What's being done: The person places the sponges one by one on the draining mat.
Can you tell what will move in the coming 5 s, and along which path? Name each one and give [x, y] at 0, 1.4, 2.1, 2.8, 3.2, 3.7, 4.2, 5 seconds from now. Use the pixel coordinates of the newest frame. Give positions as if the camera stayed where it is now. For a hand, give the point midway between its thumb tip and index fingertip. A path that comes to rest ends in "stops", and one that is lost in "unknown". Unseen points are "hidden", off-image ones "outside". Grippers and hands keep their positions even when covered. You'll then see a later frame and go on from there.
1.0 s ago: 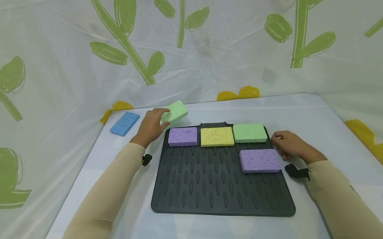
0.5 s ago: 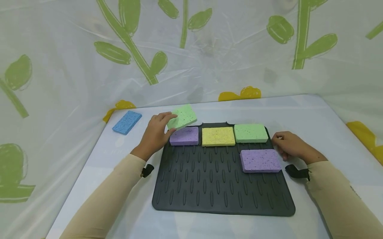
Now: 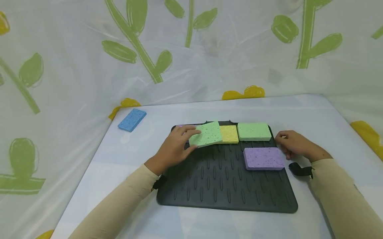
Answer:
light green sponge: [206, 135] [227, 159] stops
left hand: [197, 139] [219, 164] [203, 144] [157, 121] [143, 121] [137, 123] [135, 124] [134, 132]

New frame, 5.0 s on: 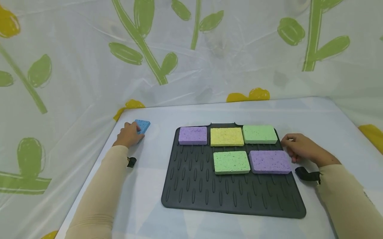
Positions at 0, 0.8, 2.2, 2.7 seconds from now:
blue sponge: [139, 127] [149, 130] [194, 164] [192, 164]
left hand: [139, 133] [147, 139] [192, 173] [187, 147]
right hand: [281, 145] [281, 145] [281, 145] [286, 133]

